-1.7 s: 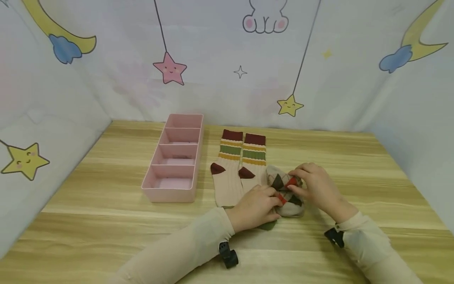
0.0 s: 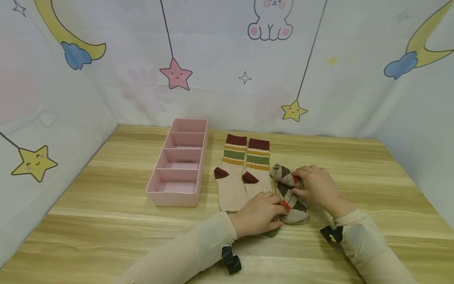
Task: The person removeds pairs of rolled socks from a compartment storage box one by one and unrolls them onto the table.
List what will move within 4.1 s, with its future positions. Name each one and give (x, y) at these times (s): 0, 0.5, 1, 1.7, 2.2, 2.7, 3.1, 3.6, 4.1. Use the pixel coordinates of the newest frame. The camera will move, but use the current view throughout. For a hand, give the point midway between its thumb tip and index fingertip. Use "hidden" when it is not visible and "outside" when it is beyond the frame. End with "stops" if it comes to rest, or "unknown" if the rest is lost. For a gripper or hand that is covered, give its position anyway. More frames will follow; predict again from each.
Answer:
right hand: (287, 181) (291, 176) (294, 169) (290, 167) (288, 168) (290, 165) (292, 159) (291, 155) (288, 159)

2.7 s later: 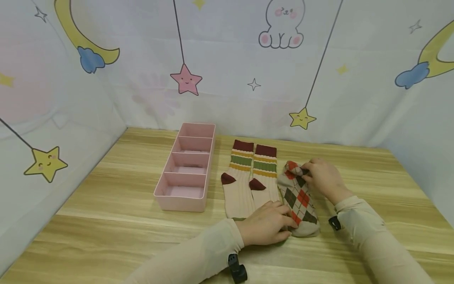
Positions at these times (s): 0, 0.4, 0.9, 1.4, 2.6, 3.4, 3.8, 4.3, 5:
beige argyle sock: (300, 200) (300, 199) (300, 199) (300, 198) (298, 195) (299, 194) (299, 194) (299, 192) (310, 186)
left hand: (288, 228) (289, 229) (289, 231) (289, 231) (290, 234) (290, 229) (289, 225) (291, 219) (305, 219)
right hand: (297, 173) (300, 167) (299, 162) (295, 166) (296, 153) (295, 155) (295, 154) (294, 147) (305, 143)

